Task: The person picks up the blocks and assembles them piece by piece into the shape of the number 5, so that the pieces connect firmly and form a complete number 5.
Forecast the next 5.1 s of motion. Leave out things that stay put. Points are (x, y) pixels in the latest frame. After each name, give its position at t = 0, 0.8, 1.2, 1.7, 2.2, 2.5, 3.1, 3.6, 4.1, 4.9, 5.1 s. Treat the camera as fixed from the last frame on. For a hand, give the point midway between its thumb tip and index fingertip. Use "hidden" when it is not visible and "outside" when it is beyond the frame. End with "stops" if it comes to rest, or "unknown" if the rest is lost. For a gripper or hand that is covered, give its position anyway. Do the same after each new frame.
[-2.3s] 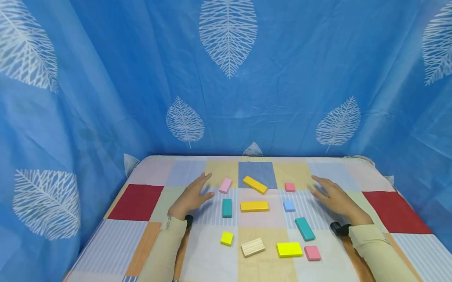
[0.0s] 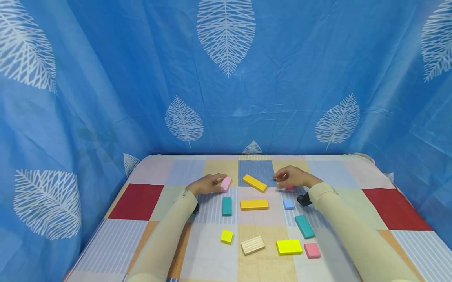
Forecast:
right hand: (278, 184) (266, 186) (264, 189) (265, 186) (266, 184) stops

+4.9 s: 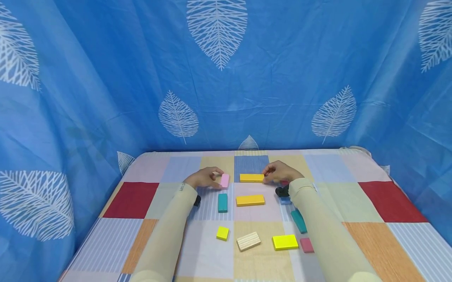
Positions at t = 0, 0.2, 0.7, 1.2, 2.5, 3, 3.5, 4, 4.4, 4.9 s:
light pink rectangular block: (225, 180) (227, 180) (231, 181) (235, 181) stops
left hand: (224, 182) (226, 182) (231, 182) (234, 182) stops
right hand: (265, 180) (265, 180) (265, 179) (265, 180) (265, 179) (266, 174) (278, 167) (291, 172) (292, 179) (291, 180)

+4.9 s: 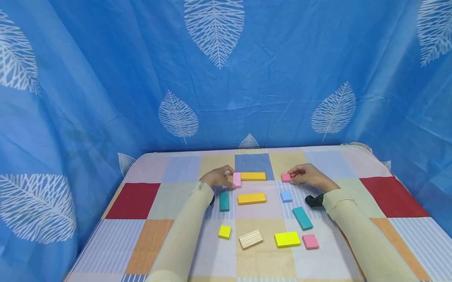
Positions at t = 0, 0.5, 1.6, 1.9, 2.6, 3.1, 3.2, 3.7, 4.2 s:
pink square block: (285, 178) (280, 176) (270, 176) stops
left hand: (236, 181) (236, 182) (236, 182) (236, 181) (236, 182) (235, 178) (234, 176) (229, 173) (225, 180)
right hand: (292, 178) (286, 177) (276, 176) (275, 177) (273, 177) (273, 175) (273, 175) (271, 177) (270, 179)

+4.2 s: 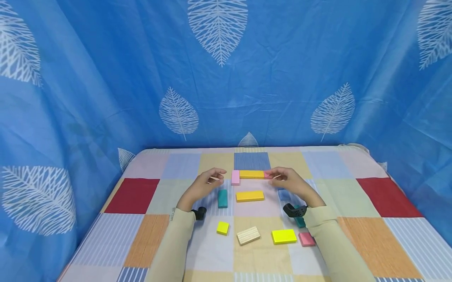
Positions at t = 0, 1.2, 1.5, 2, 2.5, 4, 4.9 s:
teal rectangular block: (222, 199) (222, 199) (222, 199) (223, 197) (223, 197) (232, 194) (234, 190)
left hand: (225, 177) (222, 186) (222, 190) (220, 199) (220, 200) (230, 196) (231, 194)
right hand: (269, 177) (266, 186) (264, 192) (263, 195) (263, 196) (270, 196) (269, 195)

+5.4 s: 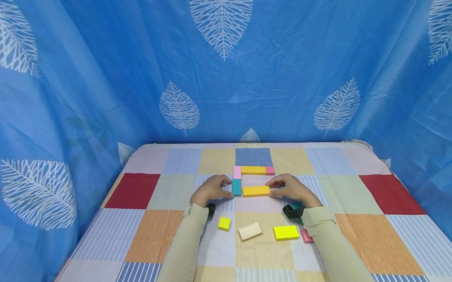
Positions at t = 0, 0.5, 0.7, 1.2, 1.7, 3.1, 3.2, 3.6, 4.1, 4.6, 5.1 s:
light blue square block: hidden hidden hidden hidden hidden (286, 191) (286, 191) (286, 191) (284, 191) (279, 192) (275, 192)
right hand: (269, 192) (268, 191) (268, 190) (268, 189) (269, 189) (285, 185) (288, 186) (292, 192) (291, 193) (285, 194) (281, 194)

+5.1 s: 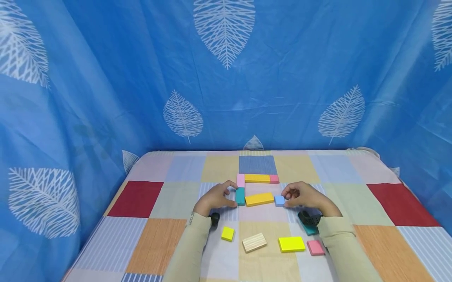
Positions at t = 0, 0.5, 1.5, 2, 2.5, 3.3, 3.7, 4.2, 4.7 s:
teal rectangular block: (309, 228) (309, 228) (309, 228) (309, 228) (306, 223) (305, 222) (300, 220) (292, 218) (287, 216)
right hand: (285, 203) (284, 204) (286, 189) (301, 203) (313, 218) (312, 223) (307, 223) (299, 221) (294, 220)

